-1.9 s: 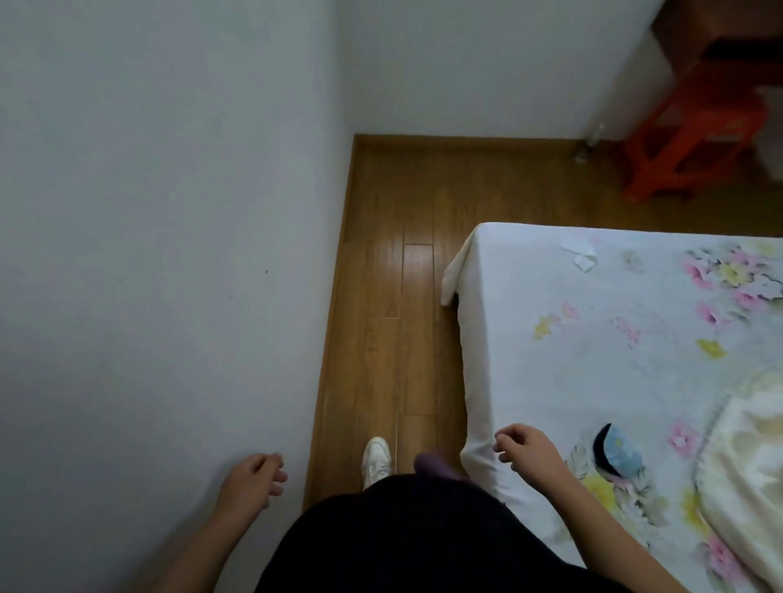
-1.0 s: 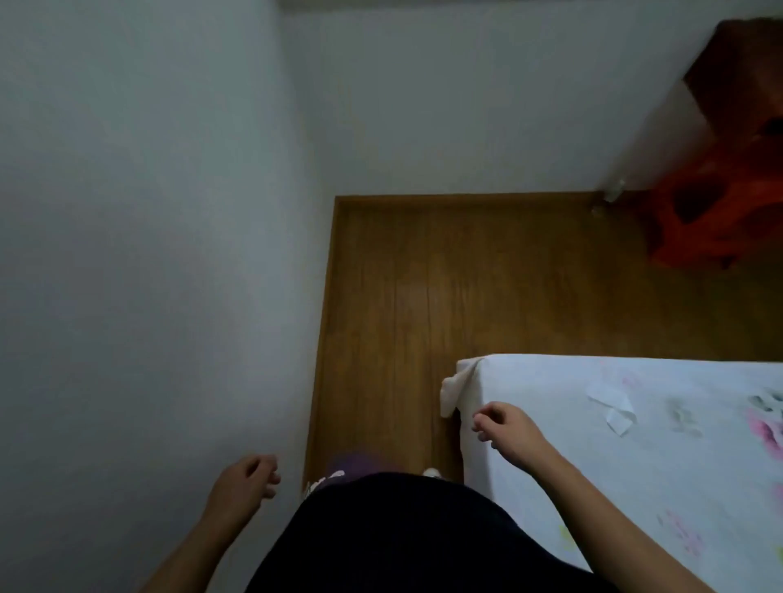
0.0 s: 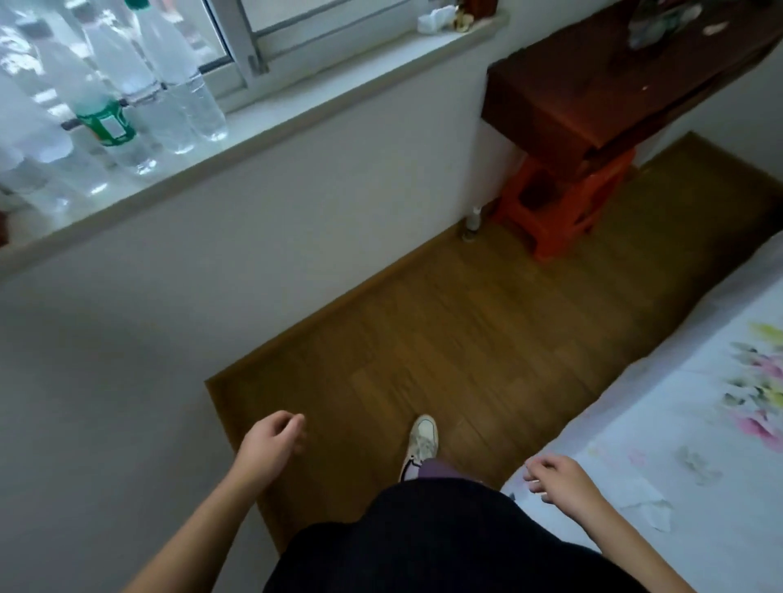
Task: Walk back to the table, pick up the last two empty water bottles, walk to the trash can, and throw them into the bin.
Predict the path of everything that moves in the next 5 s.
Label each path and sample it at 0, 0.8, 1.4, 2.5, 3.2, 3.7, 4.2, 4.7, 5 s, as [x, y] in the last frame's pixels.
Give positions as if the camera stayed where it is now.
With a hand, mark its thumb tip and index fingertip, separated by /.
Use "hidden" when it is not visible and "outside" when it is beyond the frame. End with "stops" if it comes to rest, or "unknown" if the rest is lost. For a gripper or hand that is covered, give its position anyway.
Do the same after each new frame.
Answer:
clear plastic water bottle with green label: [666, 26] [666, 26] [666, 26] [666, 26] [666, 26] [666, 26] [668, 24] [654, 49] [620, 46]
left hand: [303, 418]/[310, 428] [401, 232]/[400, 243] [591, 172]/[583, 182] outside/[777, 114] [763, 59]/[768, 66] [710, 28]/[713, 34] [679, 19]/[652, 15] [673, 42]/[649, 50] [647, 43]/[623, 50]
right hand: [530, 465]/[523, 472] [571, 278]/[564, 279] [703, 318]/[689, 324] outside outside outside [763, 7]/[758, 10] outside outside

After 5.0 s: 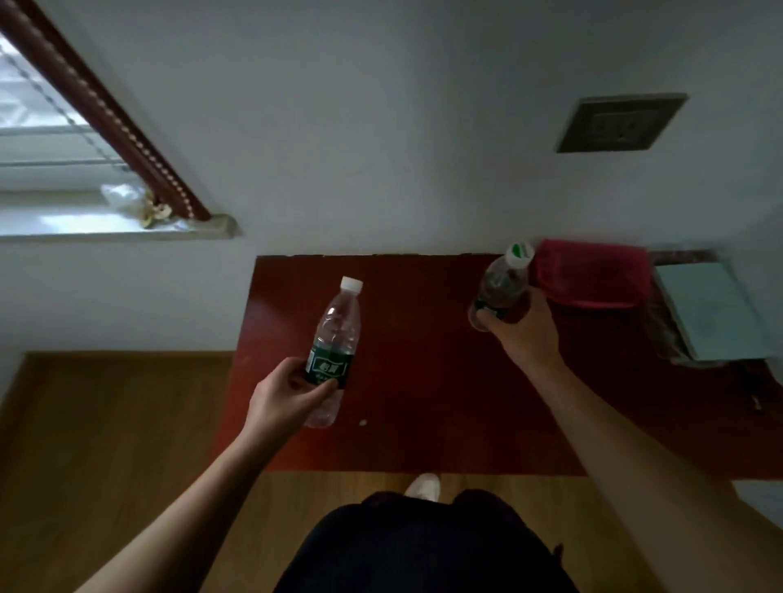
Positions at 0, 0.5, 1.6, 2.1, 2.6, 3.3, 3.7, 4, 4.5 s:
clear plastic water bottle with green label: [333, 355] [333, 358] outside outside outside outside outside outside outside
clear plastic water bottle with green label: [500, 290] [473, 296] outside [201, 589] outside outside outside outside outside
left hand: [335, 385]/[317, 366] [351, 383]/[325, 360] outside outside outside outside outside outside outside
right hand: [475, 314]/[510, 292] [456, 317]/[471, 286] outside outside/[195, 583] outside outside outside outside outside

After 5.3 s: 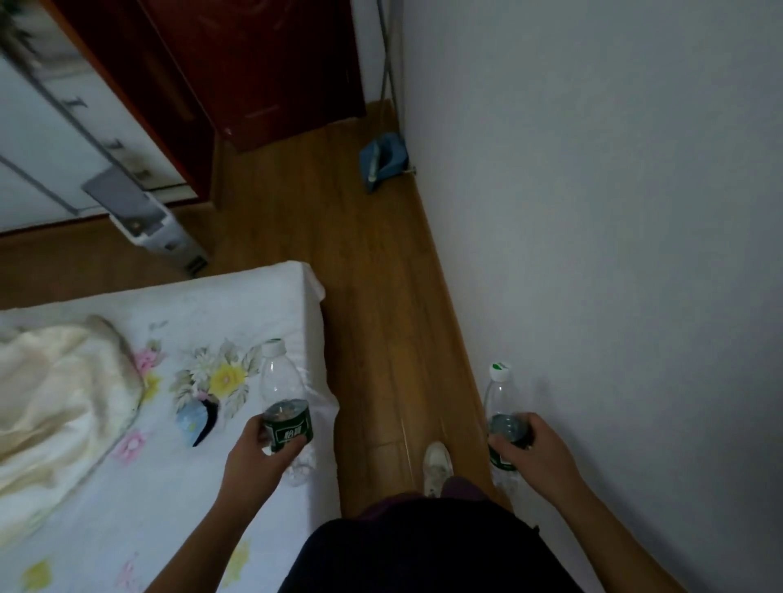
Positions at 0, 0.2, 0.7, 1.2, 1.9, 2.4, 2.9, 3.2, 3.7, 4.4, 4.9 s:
clear plastic water bottle with green label: [285, 413] [253, 380] [231, 277] [236, 135] [184, 139] [121, 111] [54, 101] [33, 115] [21, 147] [94, 201] [98, 196]
clear plastic water bottle with green label: [505, 428] [445, 328] [394, 219] [401, 154] [268, 59] [220, 54] [150, 54] [87, 65] [62, 113] [113, 188] [103, 188]
left hand: [306, 439]/[279, 420] [278, 399]/[251, 396] [256, 299]/[233, 301] [254, 160]/[238, 159] [208, 151]/[198, 175] [148, 127]/[133, 143] [85, 117]/[71, 135] [68, 131]/[56, 146] [58, 157]/[44, 175] [118, 205]/[106, 214] [124, 228]/[130, 231]
right hand: [487, 440]/[504, 425] [430, 337]/[443, 324] [380, 227]/[393, 220] [389, 160]/[398, 154] [264, 68]/[269, 71] [216, 63]/[223, 66] [150, 64]/[156, 66] [92, 76]/[93, 77] [64, 117]/[68, 123] [118, 191]/[117, 190] [108, 191]/[107, 192]

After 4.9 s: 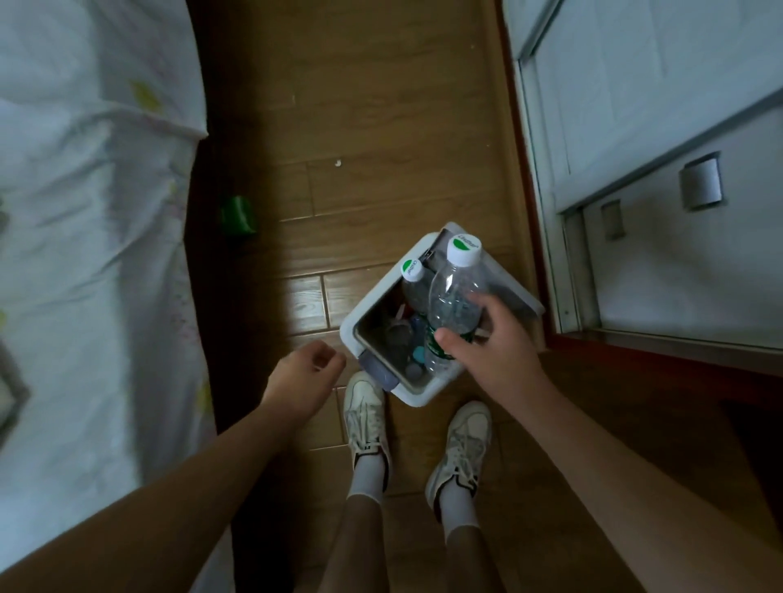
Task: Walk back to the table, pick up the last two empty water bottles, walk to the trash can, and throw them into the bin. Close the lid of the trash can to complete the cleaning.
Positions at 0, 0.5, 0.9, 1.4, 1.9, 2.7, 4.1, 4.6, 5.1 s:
clear plastic water bottle with green label: [454, 306] [401, 350] [388, 327] [386, 321] [405, 337] [407, 374] hidden hidden hidden
gray trash can lid: [502, 276] [502, 276] [502, 276] [502, 276] [502, 276] [467, 278] [437, 295] [437, 289] [438, 299]
left hand: [344, 353]/[341, 360] [325, 367]/[324, 374] [318, 369]/[316, 374] [290, 394]/[290, 400] [321, 370]/[319, 378] [304, 417]/[302, 424] [309, 433]/[309, 439] [315, 421]/[316, 427] [292, 437]/[294, 446]
right hand: [437, 332]/[456, 298] [414, 348]/[429, 326] [375, 352]/[392, 320] [387, 315]/[404, 301] [405, 347]/[423, 327] [472, 322]/[476, 274] [419, 384]/[419, 325] [406, 370]/[396, 319] [425, 391]/[424, 358]

